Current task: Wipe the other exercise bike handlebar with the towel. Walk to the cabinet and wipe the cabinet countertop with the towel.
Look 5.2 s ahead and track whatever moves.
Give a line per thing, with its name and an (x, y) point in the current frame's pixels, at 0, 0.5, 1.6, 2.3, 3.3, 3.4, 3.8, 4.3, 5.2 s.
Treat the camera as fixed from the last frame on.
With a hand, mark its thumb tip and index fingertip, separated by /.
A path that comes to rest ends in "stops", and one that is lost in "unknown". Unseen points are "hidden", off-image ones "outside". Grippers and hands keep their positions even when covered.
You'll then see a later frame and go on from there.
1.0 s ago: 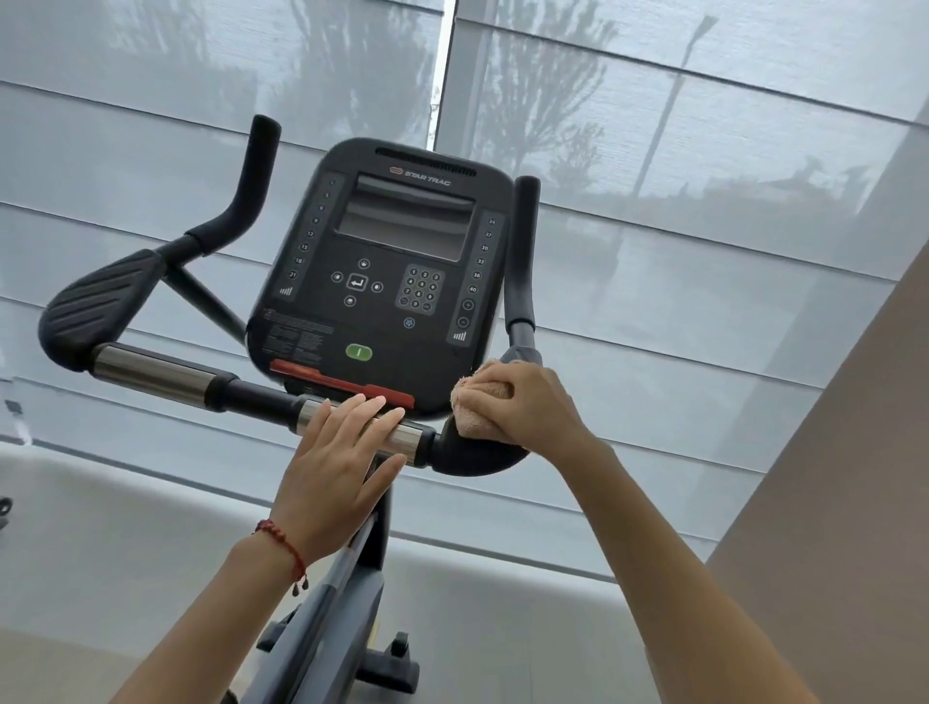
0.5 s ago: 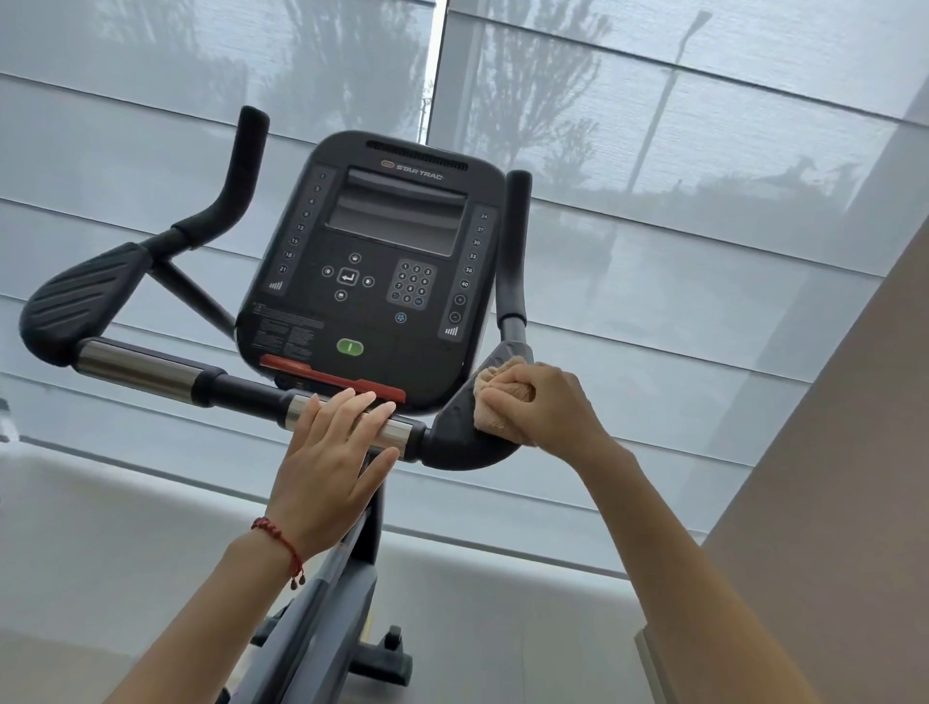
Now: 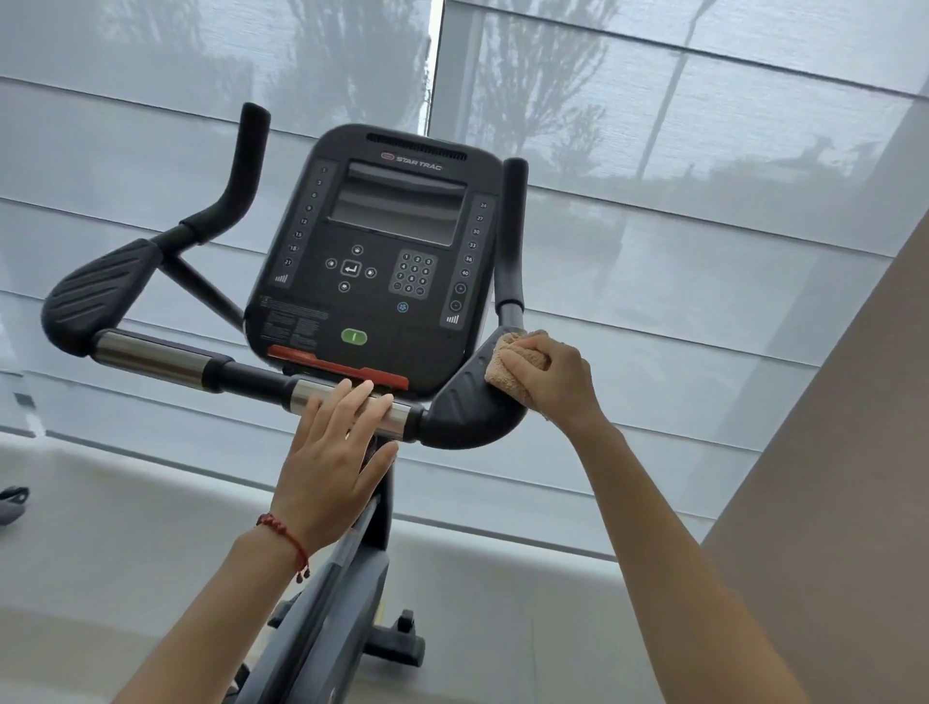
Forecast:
small tan towel: (512, 369) (546, 534) hidden hidden hidden hidden hidden hidden hidden
left hand: (395, 427)/(385, 400) (424, 572)/(385, 535) unknown
right hand: (502, 353)/(506, 345) (537, 525)/(524, 497) unknown

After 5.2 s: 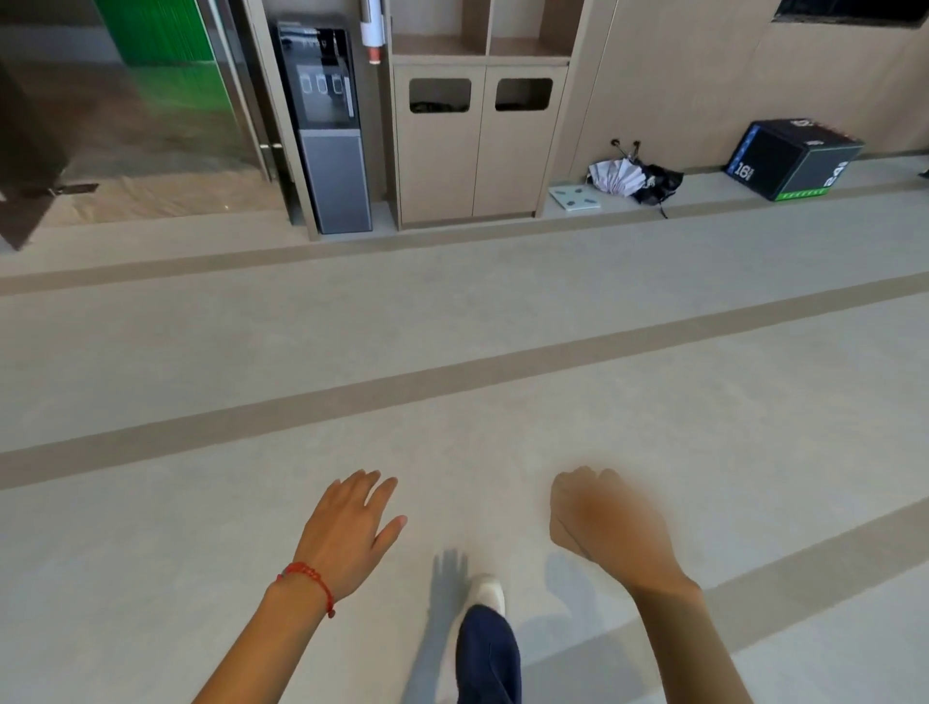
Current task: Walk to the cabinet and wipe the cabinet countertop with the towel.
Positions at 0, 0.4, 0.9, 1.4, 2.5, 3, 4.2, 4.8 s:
small tan towel: (563, 514) (570, 318) (531, 211) (511, 142) (479, 58) (464, 43) (439, 40) (438, 34)
left hand: (401, 501)/(382, 504) (463, 321)/(443, 342) (450, 216)/(436, 238) (446, 145)/(434, 166) (438, 64)/(429, 81) (429, 52)/(421, 68) (418, 47)/(411, 63) (411, 52)/(402, 69)
right hand: (585, 507)/(577, 501) (583, 323)/(576, 321) (532, 210)/(531, 212) (513, 142)/(514, 146) (479, 60)/(479, 62) (462, 46)/(460, 47) (439, 47)/(438, 50) (437, 47)/(434, 43)

